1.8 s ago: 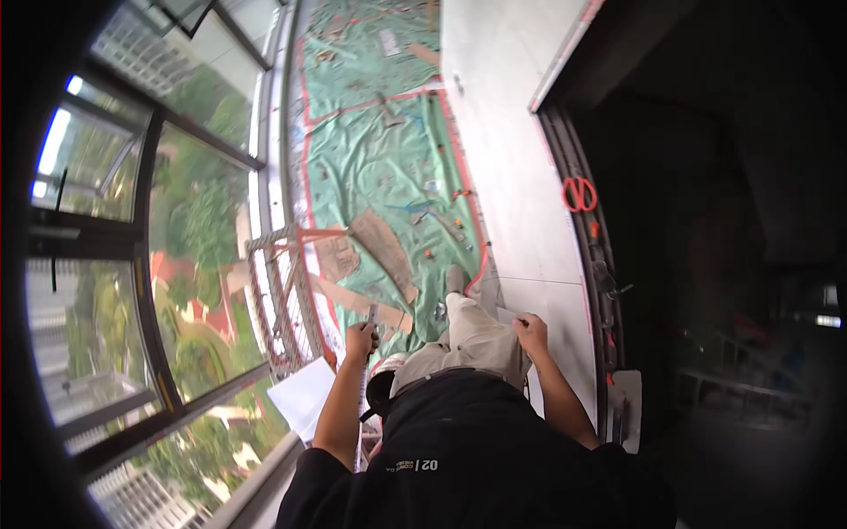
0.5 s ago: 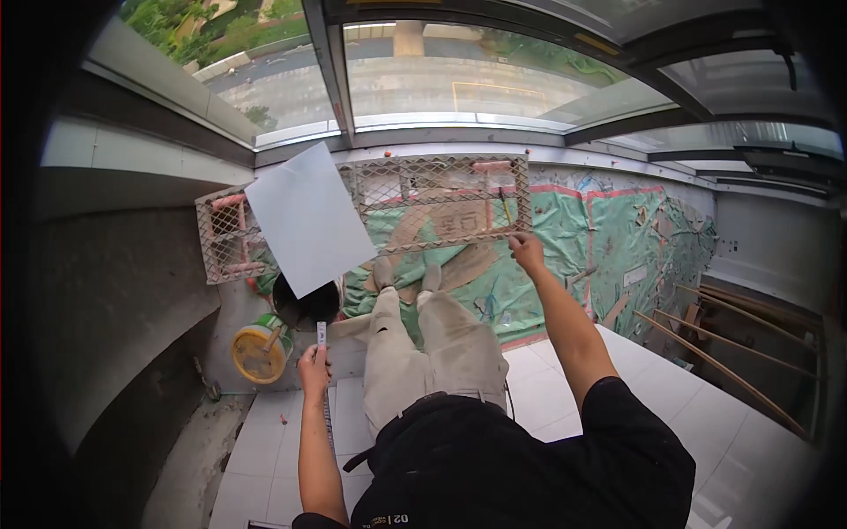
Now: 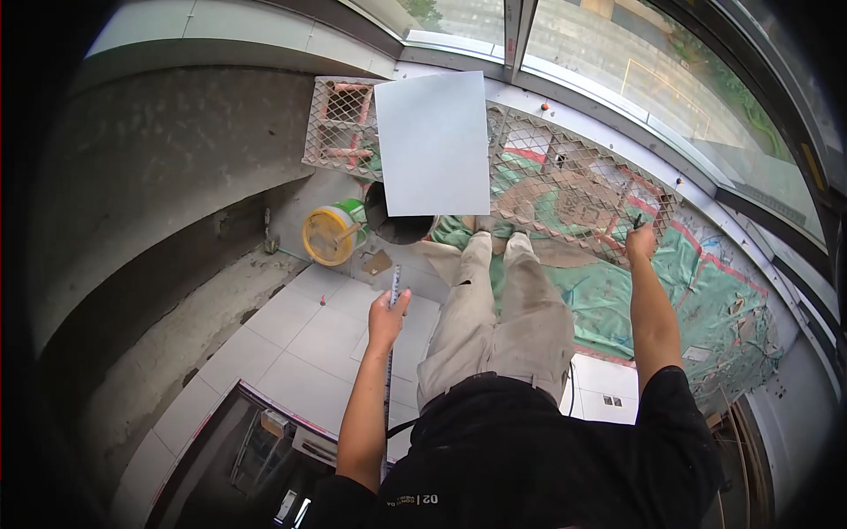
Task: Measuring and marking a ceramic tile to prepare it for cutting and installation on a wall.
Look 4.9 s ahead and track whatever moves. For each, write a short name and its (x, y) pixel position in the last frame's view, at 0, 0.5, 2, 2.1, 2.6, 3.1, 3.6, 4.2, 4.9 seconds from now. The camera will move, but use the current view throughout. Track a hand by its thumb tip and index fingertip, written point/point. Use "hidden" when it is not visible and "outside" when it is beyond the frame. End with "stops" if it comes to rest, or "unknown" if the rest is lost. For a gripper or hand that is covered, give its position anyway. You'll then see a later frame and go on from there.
white glossy ceramic tile: (433, 145) (433, 145) (433, 145) (433, 145) (433, 145) (437, 146) (444, 152) (452, 187) (452, 187)
measuring tape strip: (390, 354) (440, 282) (277, 362) (279, 359) (363, 251) (398, 202) (419, 217) (369, 272) (379, 249)
yellow and black marker pen: (637, 224) (504, 282) (321, 349) (326, 347) (479, 255) (511, 193) (529, 189) (479, 286) (464, 232)
left hand: (406, 289)/(405, 298) (458, 275)/(455, 277) (282, 369)/(303, 359) (286, 368)/(307, 357) (375, 247)/(378, 253) (407, 200)/(403, 207) (428, 211)/(428, 224) (424, 231)/(420, 239) (428, 231)/(426, 231)
right hand: (631, 227)/(642, 226) (497, 269)/(498, 272) (318, 376)/(320, 354) (321, 373)/(324, 352) (472, 227)/(472, 236) (499, 191)/(508, 185) (520, 186)/(528, 179) (480, 270)/(479, 254) (457, 234)/(462, 241)

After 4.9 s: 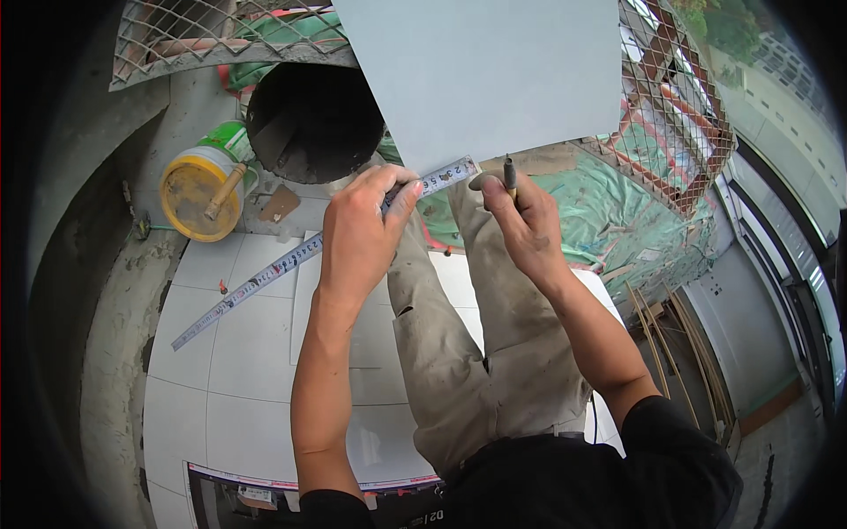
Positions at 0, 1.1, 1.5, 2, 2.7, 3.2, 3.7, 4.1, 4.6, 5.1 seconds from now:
measuring tape strip: (304, 250) (293, 220) (290, 220) (287, 220) (291, 222) (292, 216) (292, 216) (287, 209) (281, 207) (314, 231)
yellow and black marker pen: (511, 183) (539, 162) (537, 162) (539, 160) (575, 206) (566, 199) (564, 197) (563, 185) (562, 180) (564, 217)
left hand: (419, 182)/(406, 181) (409, 171)/(398, 175) (403, 174)/(398, 176) (405, 172)/(398, 175) (401, 170)/(398, 173) (400, 167)/(396, 167) (397, 167)/(394, 167) (394, 153)/(389, 154) (393, 150)/(388, 151) (412, 190)/(406, 188)
right hand: (485, 183)/(484, 192) (502, 146)/(495, 174) (501, 146)/(497, 175) (503, 148)/(498, 173) (543, 180)/(543, 160) (526, 162)/(532, 153) (523, 160)/(528, 152) (523, 150)/(526, 141) (521, 150)/(526, 141) (527, 185)/(530, 177)

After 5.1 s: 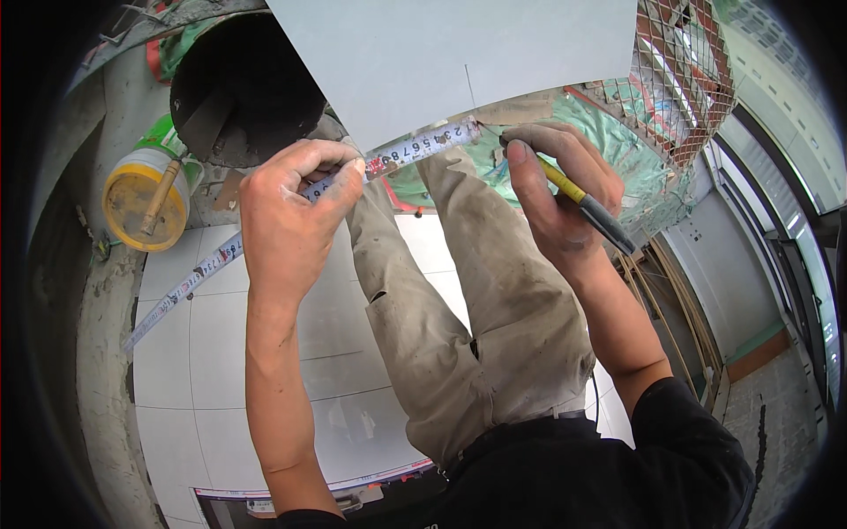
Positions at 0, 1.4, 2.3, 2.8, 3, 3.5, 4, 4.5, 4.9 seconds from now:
measuring tape strip: (238, 245) (401, 288) (409, 280) (407, 279) (407, 276) (399, 269) (401, 265) (417, 256) (441, 248)
yellow and black marker pen: (569, 188) (384, 107) (379, 108) (422, 144) (423, 157) (450, 131) (444, 132) (470, 125) (518, 114)
left hand: (357, 165)/(350, 163) (371, 149)/(375, 138) (365, 146)/(369, 133) (360, 149)/(364, 133) (363, 147)/(364, 130) (363, 150)/(363, 138) (363, 147)/(363, 135) (384, 137)/(381, 127) (421, 126)/(419, 116)
right hand: (517, 146)/(520, 134) (395, 132)/(404, 116) (391, 127)/(390, 115) (361, 155)/(389, 127) (372, 177)/(365, 134) (387, 142)/(364, 135) (381, 144)/(361, 139) (401, 131)/(383, 129) (442, 116)/(430, 110)

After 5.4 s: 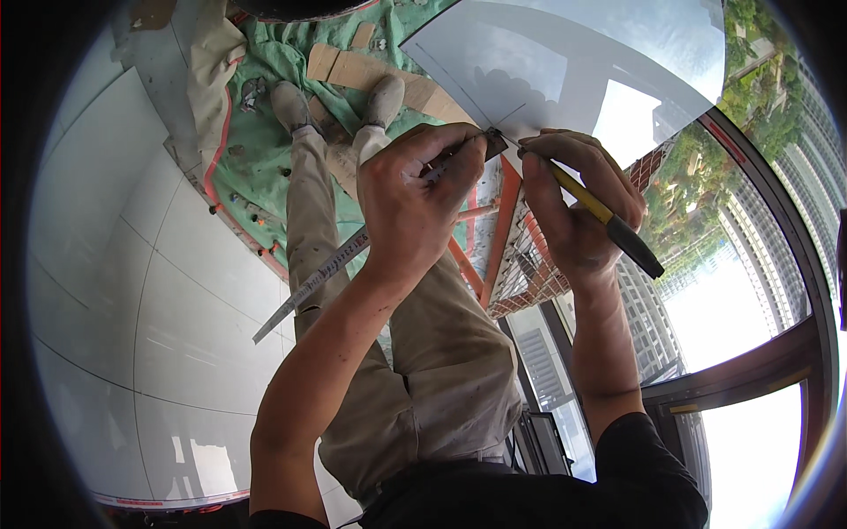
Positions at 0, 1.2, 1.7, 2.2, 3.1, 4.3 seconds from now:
measuring tape strip: (355, 245) (266, 215) (269, 221) (308, 230) (276, 391) (191, 517)
yellow and black marker pen: (593, 206) (562, 128) (562, 136) (575, 172) (610, 336) (695, 385)
left hand: (475, 148)/(473, 146) (396, 71)/(394, 62) (396, 74)/(394, 65) (437, 112)/(432, 105) (354, 238)/(356, 225) outside/(180, 502)
right hand: (531, 156)/(542, 144) (461, 83)/(478, 59) (463, 86)/(481, 70) (501, 124)/(513, 115) (603, 304)/(611, 284) (671, 434)/(645, 380)

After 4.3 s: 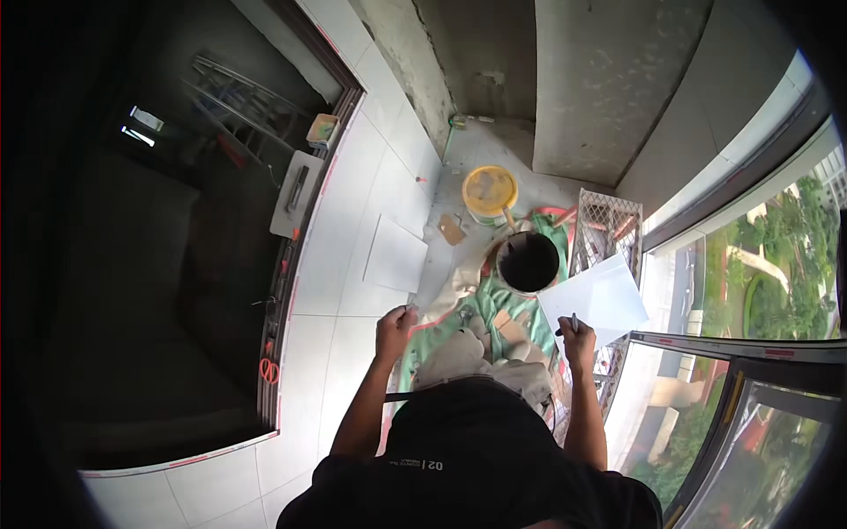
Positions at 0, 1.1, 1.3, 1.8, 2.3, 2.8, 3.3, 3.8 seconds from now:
measuring tape strip: (410, 317) (364, 182) (370, 147) (369, 33) outside hidden hidden hidden
yellow and black marker pen: (574, 325) (484, 192) (462, 157) (392, 68) outside outside outside outside
left hand: (414, 313)/(415, 314) (362, 153)/(361, 151) (364, 116)/(364, 112) (349, 0)/outside unknown
right hand: (564, 321)/(562, 324) (471, 190)/(482, 198) (452, 153)/(459, 156) (386, 75)/(386, 71) outside outside outside outside

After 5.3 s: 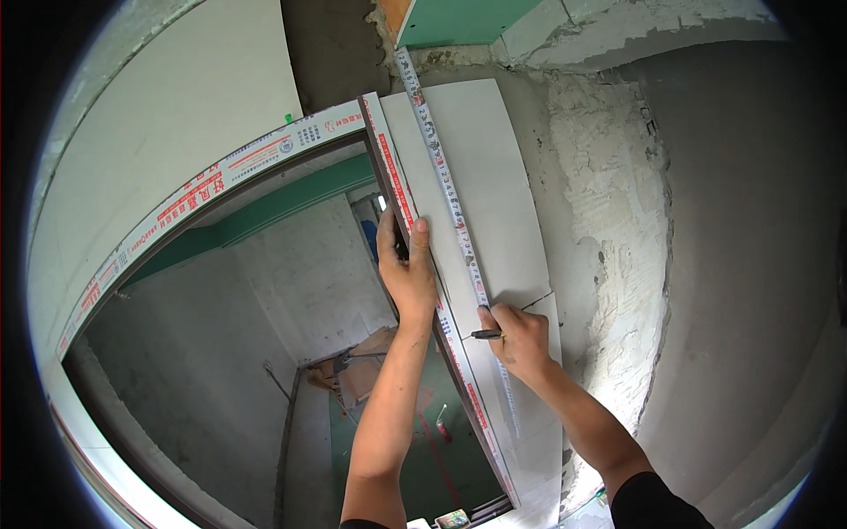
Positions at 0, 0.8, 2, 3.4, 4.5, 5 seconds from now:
measuring tape strip: (466, 245) (501, 268) (531, 323) (179, 130) (203, 128) (202, 125)
yellow and black marker pen: (490, 335) (523, 337) hidden (576, 478) (573, 487) (571, 489)
left hand: (423, 220)/(398, 206) (456, 204)/(416, 187) (454, 237)/(435, 220) (218, 99)/(219, 92) (242, 96)/(249, 84) (248, 98)/(268, 73)
right hand: (483, 312)/(502, 323) (529, 328)/(530, 325) (529, 361)/(531, 362) (568, 478)/(575, 481) (569, 482)/(572, 490) (568, 488)/(570, 494)

